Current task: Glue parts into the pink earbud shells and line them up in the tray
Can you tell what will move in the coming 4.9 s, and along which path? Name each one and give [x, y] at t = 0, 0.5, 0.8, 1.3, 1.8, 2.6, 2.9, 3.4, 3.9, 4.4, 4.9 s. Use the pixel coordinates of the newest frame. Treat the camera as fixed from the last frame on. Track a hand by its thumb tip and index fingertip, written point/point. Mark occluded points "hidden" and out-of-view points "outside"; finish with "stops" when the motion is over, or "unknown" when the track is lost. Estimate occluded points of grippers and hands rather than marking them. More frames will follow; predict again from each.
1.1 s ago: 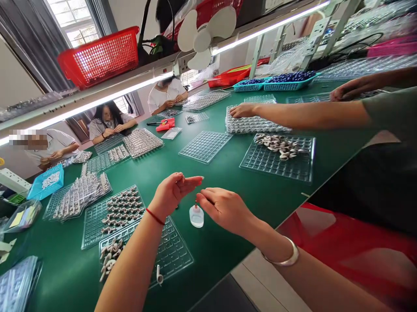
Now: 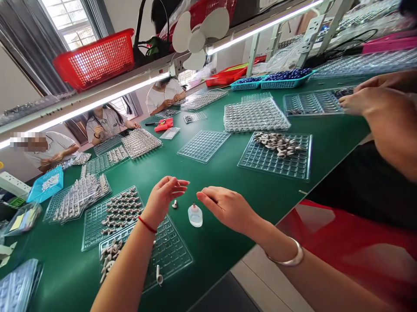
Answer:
translucent glue bottle with needle tip: [195, 215] [200, 223] [205, 253] outside outside outside outside outside stops
pink earbud shell: hidden [154, 270] outside outside outside outside outside outside stops
left hand: [178, 178]/[177, 187] [155, 266]/[162, 274] [157, 311]/outside outside outside outside outside outside stops
right hand: [199, 194]/[204, 206] [204, 232]/[198, 212] [198, 261]/[195, 239] outside outside outside outside/[184, 305] outside outside outside outside

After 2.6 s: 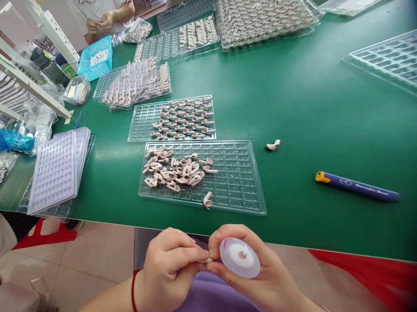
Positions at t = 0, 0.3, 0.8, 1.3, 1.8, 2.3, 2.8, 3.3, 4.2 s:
translucent glue bottle with needle tip: [240, 257] [233, 240] [226, 252] [225, 250] [225, 251] [225, 251] [267, 234] [215, 268] [215, 267]
pink earbud shell: [207, 259] [183, 231] [172, 221] [173, 221] [173, 221] [173, 221] [181, 245] [191, 244] [192, 242]
left hand: [205, 263]/[216, 259] [177, 233]/[187, 230] [168, 223]/[174, 219] [169, 223]/[175, 219] [169, 223]/[174, 219] [169, 223]/[174, 220] [180, 248]/[190, 238] [194, 244]/[202, 255] [197, 240]/[202, 254]
right hand: [211, 261]/[216, 246] [224, 249]/[223, 220] [221, 255]/[215, 235] [220, 253]/[212, 234] [219, 253]/[211, 234] [220, 253]/[211, 235] [250, 245]/[257, 217] [212, 248]/[202, 247] [215, 248]/[202, 247]

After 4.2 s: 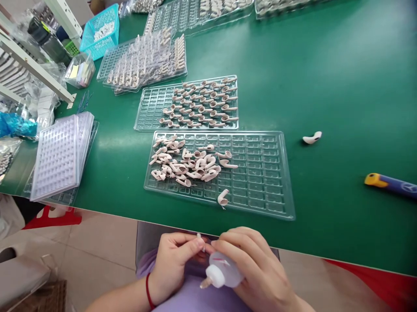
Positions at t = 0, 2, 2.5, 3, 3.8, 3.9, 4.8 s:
translucent glue bottle with needle tip: [225, 270] hidden hidden [273, 217] [235, 269] [235, 256] hidden
pink earbud shell: [200, 241] [162, 107] [159, 113] [159, 112] hidden hidden hidden
pink earbud shell: [223, 198] hidden hidden [235, 194] [187, 231] [186, 230] [178, 218]
left hand: [206, 239]/[210, 253] [157, 107]/[164, 107] [158, 114]/[157, 116] [156, 115]/[159, 117] [194, 237]/[196, 236] [193, 236]/[195, 235] [172, 222]/[183, 215]

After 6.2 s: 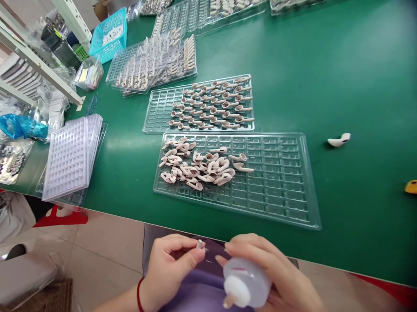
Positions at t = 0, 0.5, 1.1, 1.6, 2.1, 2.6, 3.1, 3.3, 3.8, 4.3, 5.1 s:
translucent glue bottle with needle tip: [246, 283] [222, 273] [219, 271] [262, 243] [234, 186] [276, 161] [269, 175] [257, 183] [243, 237] [256, 262] [257, 264]
pink earbud shell: [201, 245] [201, 244] [201, 243] [195, 239] [164, 95] [169, 92] hidden hidden hidden hidden hidden
pink earbud shell: hidden hidden hidden hidden hidden [236, 167] [225, 186] [210, 197] [184, 227] [189, 223] [190, 222]
pink earbud shell: hidden hidden hidden hidden hidden hidden [231, 182] [222, 189] [226, 193] stops
left hand: [204, 252]/[207, 250] [206, 246]/[209, 253] [207, 244]/[207, 250] [197, 243]/[199, 242] [163, 97]/[167, 97] [174, 90]/[176, 89] [239, 200]/[221, 193] [223, 209]/[208, 204] [190, 235]/[189, 229] [180, 228]/[188, 220] [182, 226]/[189, 220]
right hand: [232, 261]/[226, 249] [229, 253]/[213, 252] [230, 253]/[211, 251] [244, 225]/[235, 223] [237, 178]/[226, 178] [243, 167]/[245, 162] [234, 182]/[231, 182] [225, 193]/[229, 188] [236, 243]/[238, 217] [247, 263]/[242, 242] [248, 268]/[243, 242]

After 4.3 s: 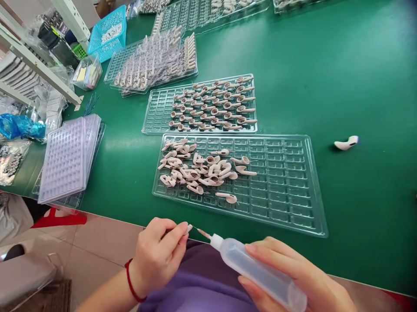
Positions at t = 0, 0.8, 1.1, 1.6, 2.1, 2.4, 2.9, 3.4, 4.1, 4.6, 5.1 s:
translucent glue bottle with needle tip: [259, 272] [260, 274] [260, 274] [263, 279] [222, 284] [222, 283] [219, 280] [266, 231] [292, 227] [292, 232] [292, 238]
pink earbud shell: [189, 228] [190, 228] [190, 227] [198, 251] [201, 250] [201, 250] [200, 250] [199, 255] [190, 210] [167, 86] [169, 82]
pink earbud shell: [227, 198] [227, 198] [227, 198] [227, 198] [227, 198] [227, 198] [227, 198] [227, 198] [252, 206] [254, 207] [256, 208]
left hand: [179, 233]/[188, 225] [181, 232]/[189, 225] [182, 232]/[190, 226] [196, 255]/[202, 248] [205, 251]/[207, 258] [206, 250]/[208, 257] [206, 250]/[206, 256] [206, 268]/[202, 264] [192, 211]/[189, 209] [171, 82]/[171, 82] [172, 80]/[176, 82]
right hand: [250, 272]/[244, 251] [251, 277]/[246, 251] [249, 274]/[244, 249] [243, 269]/[239, 242] [231, 263]/[211, 261] [227, 264]/[211, 261] [225, 260]/[210, 260] [247, 223]/[242, 211] [255, 217]/[264, 207] unknown

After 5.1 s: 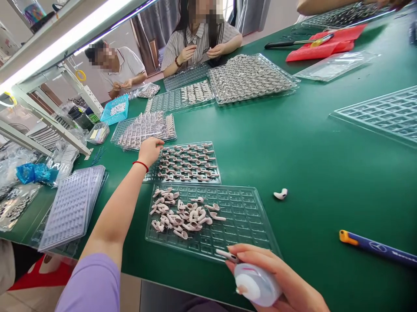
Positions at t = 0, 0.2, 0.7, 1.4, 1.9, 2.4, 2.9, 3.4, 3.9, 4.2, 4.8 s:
translucent glue bottle with needle tip: [257, 284] [280, 275] [234, 300] [243, 303] outside [233, 310] outside outside outside outside outside
pink earbud shell: [226, 255] [234, 255] [196, 295] [190, 289] outside outside [182, 275] [182, 275] [182, 275] [184, 279] outside
left hand: [164, 145]/[167, 145] [187, 185]/[191, 184] [203, 304]/[201, 297] [185, 290]/[191, 284] outside outside [178, 278]/[181, 272] [179, 278]/[183, 273] [179, 278]/[183, 273] [177, 282]/[183, 276] outside
right hand: [236, 272]/[239, 261] [239, 263]/[247, 256] [218, 308]/[215, 277] [224, 304]/[223, 277] outside/[218, 302] outside/[219, 295] outside/[225, 290] outside/[218, 291] outside/[214, 290] outside/[238, 289] outside

